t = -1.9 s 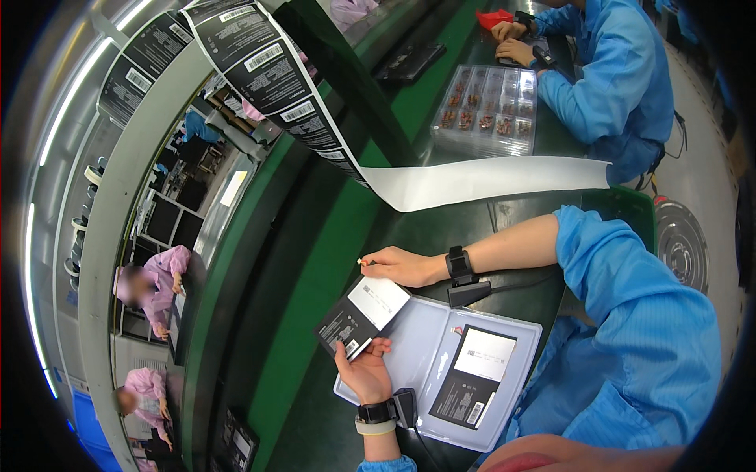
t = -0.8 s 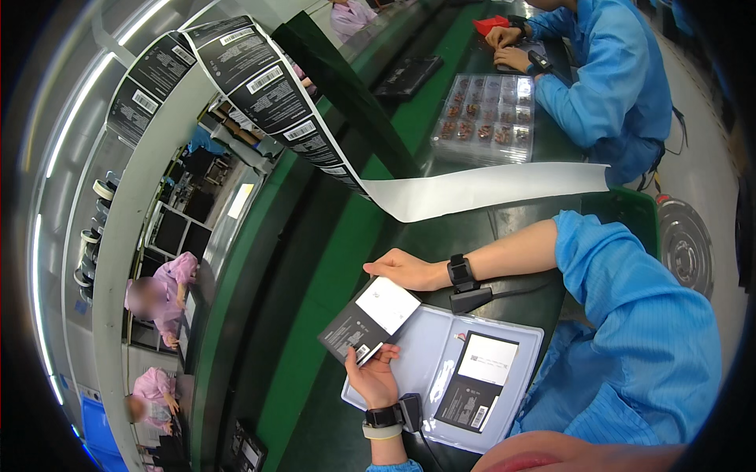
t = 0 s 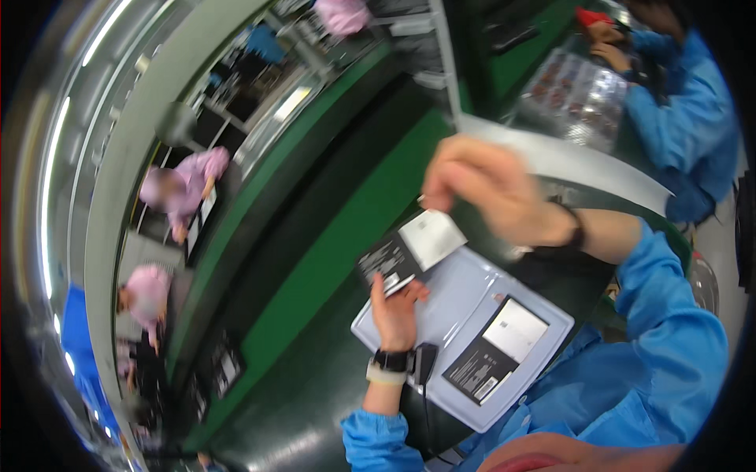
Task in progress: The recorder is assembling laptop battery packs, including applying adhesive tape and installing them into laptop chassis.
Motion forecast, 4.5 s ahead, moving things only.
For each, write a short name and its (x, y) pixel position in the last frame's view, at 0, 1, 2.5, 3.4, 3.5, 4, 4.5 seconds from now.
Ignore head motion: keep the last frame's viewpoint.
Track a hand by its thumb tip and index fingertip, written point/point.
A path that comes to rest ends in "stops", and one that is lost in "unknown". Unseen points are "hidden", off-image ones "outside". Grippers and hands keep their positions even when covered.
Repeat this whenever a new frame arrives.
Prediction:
black and white battery pack: (411, 253) (408, 249) (422, 257) (426, 260) (424, 271) (418, 282) (427, 278)
left hand: (373, 276)/(402, 272) (372, 265)/(405, 262) (380, 276)/(405, 276) (367, 278)/(387, 269) (365, 279)/(384, 270) (354, 283)/(374, 279) (371, 280)/(384, 274)
right hand: (445, 172)/(433, 188) (578, 412)/(513, 355) (448, 205)/(453, 216) (444, 201)/(445, 219) (439, 212)/(441, 229) (440, 224)/(445, 240) (440, 217)/(456, 231)

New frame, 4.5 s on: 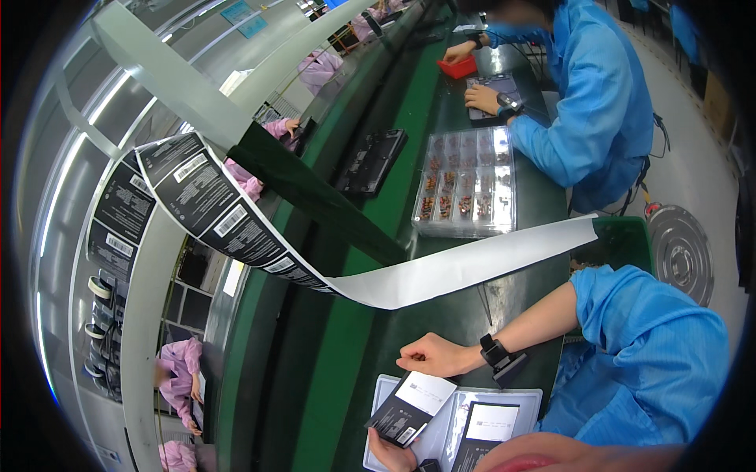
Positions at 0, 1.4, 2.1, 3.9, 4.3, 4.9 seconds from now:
black and white battery pack: (412, 408) (415, 407) (425, 399) (448, 410) (459, 429) (405, 439)
black laptop chassis: (372, 163) (372, 163) (372, 163) (359, 187) (340, 239) (321, 372)
left hand: (369, 425)/(379, 413) (366, 424)/(380, 411) (311, 332)/(320, 333) (340, 233)/(339, 229) (328, 286)/(328, 281) (296, 396)/(294, 400)
right hand: (400, 364)/(419, 366) (414, 364)/(418, 366) (406, 350)/(406, 358) (406, 365)/(414, 377) (414, 387)/(421, 395) (408, 371)/(404, 381)

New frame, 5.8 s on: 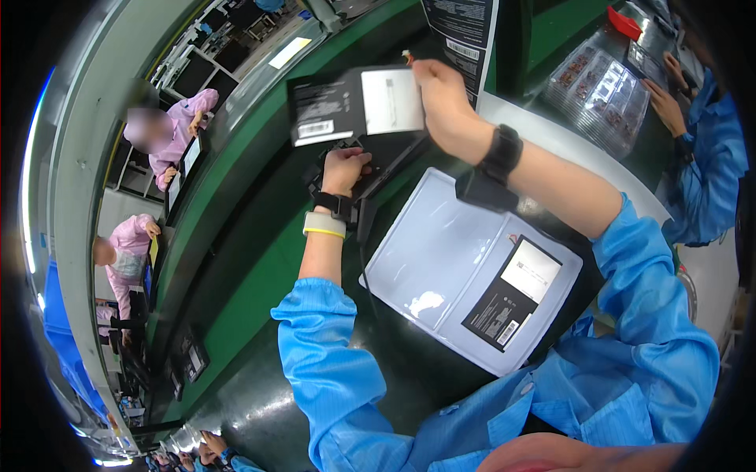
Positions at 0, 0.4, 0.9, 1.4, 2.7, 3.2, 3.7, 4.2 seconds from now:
black and white battery pack: (357, 105) (371, 137) (362, 163) (362, 170) (352, 173) (342, 180) (341, 178) (333, 183)
black laptop chassis: (372, 163) (368, 140) (359, 161) (358, 166) (346, 168) (339, 175) (337, 173) (332, 183)
left hand: (369, 154)/(362, 149) (359, 161)/(359, 157) (350, 223)/(312, 168) (346, 228)/(318, 177) (370, 194)/(334, 167) (345, 214)/(306, 193) (338, 218)/(301, 194) (399, 322)/(366, 289)
right hand: (419, 62)/(405, 70) (391, 80)/(387, 79) (378, 127)/(374, 112) (398, 159)/(375, 120) (372, 191)/(350, 157) (378, 187)/(359, 149) (383, 188)/(362, 149) (534, 243)/(533, 222)

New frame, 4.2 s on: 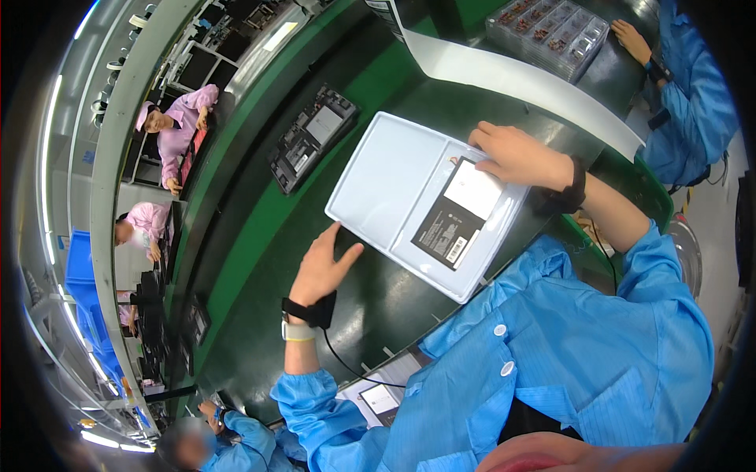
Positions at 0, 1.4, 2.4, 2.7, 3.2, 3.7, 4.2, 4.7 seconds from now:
black and white battery pack: (459, 212) (430, 263) (451, 170) stops
white plastic two-slot tray: (426, 202) (426, 202) (260, 408) (481, 450) (465, 382) (456, 384) (457, 377) (464, 372)
left hand: (359, 249)/(334, 224) (423, 298)/(390, 269) (307, 452)/(305, 442) (470, 462)/(469, 456) (476, 400)/(479, 399) (475, 387)/(478, 388) (477, 378)/(479, 380) (469, 388)/(471, 390)
right hand: (482, 169)/(479, 150) (443, 235)/(441, 222) (507, 116)/(502, 101) (438, 273)/(428, 275) (440, 305)/(439, 304) (428, 302)/(437, 303) unknown

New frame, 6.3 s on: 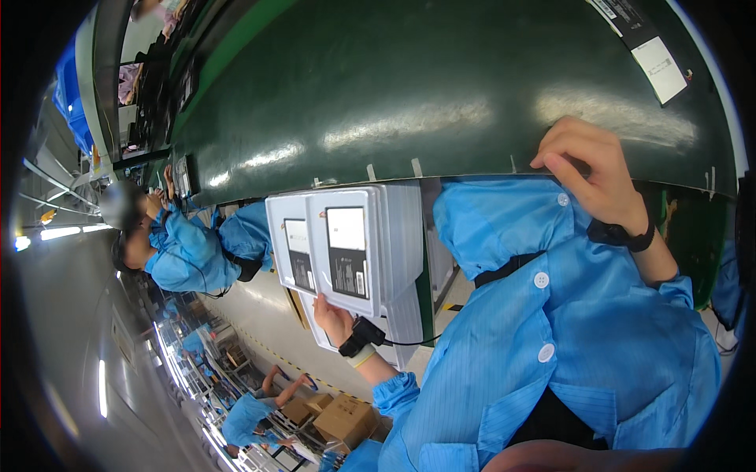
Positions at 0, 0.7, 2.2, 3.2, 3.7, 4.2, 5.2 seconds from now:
black and white battery pack: (643, 42) (643, 42) outside outside outside outside outside
white plastic tray with two batteries: (321, 250) (334, 138) (421, 36) stops
left hand: (319, 292)/(321, 287) (280, 186)/(284, 167) outside outside outside outside unknown
right hand: (551, 159)/(549, 162) (568, 164)/(563, 168) outside (635, 6)/outside (634, 4)/(636, 6) (626, 4)/(625, 7) (637, 11)/(639, 9)

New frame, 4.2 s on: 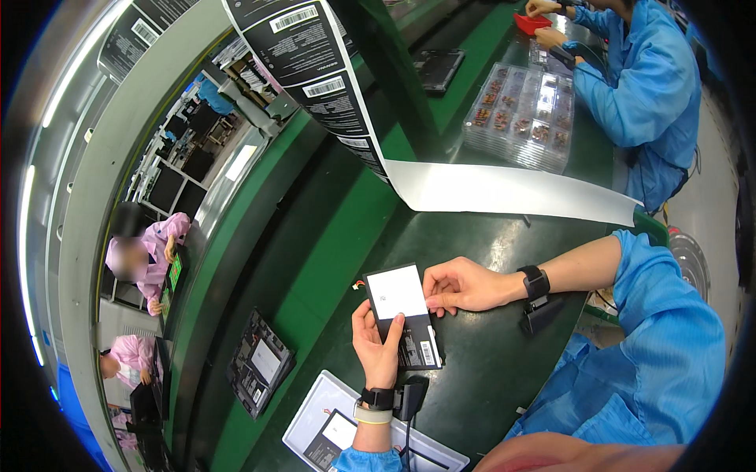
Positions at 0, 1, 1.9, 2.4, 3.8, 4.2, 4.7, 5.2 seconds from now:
black and white battery pack: (403, 316) (370, 328) (393, 295) (405, 270) (355, 319) (365, 314) (375, 307) (358, 286)
tan tape backing strip: (415, 292) (416, 295) hidden hidden (400, 315) (409, 307) (420, 283) (569, 160)
tan tape backing strip: hidden (403, 355) hidden hidden (416, 328) (426, 311) (438, 289) (441, 267)
left hand: (402, 317)/(375, 297) (376, 323)/(342, 293) (419, 296)/(347, 295) (413, 270)/(355, 268) (317, 315)/(341, 278) (362, 300)/(339, 279) (344, 293)/(344, 267) (322, 278)/(359, 249)
right hand: (428, 304)/(429, 303) (436, 296)/(436, 290) (441, 314)/(434, 304) (438, 288)/(432, 280) (442, 306)/(431, 302) (443, 332)/(437, 324) (442, 287)/(437, 282) (586, 160)/(579, 145)

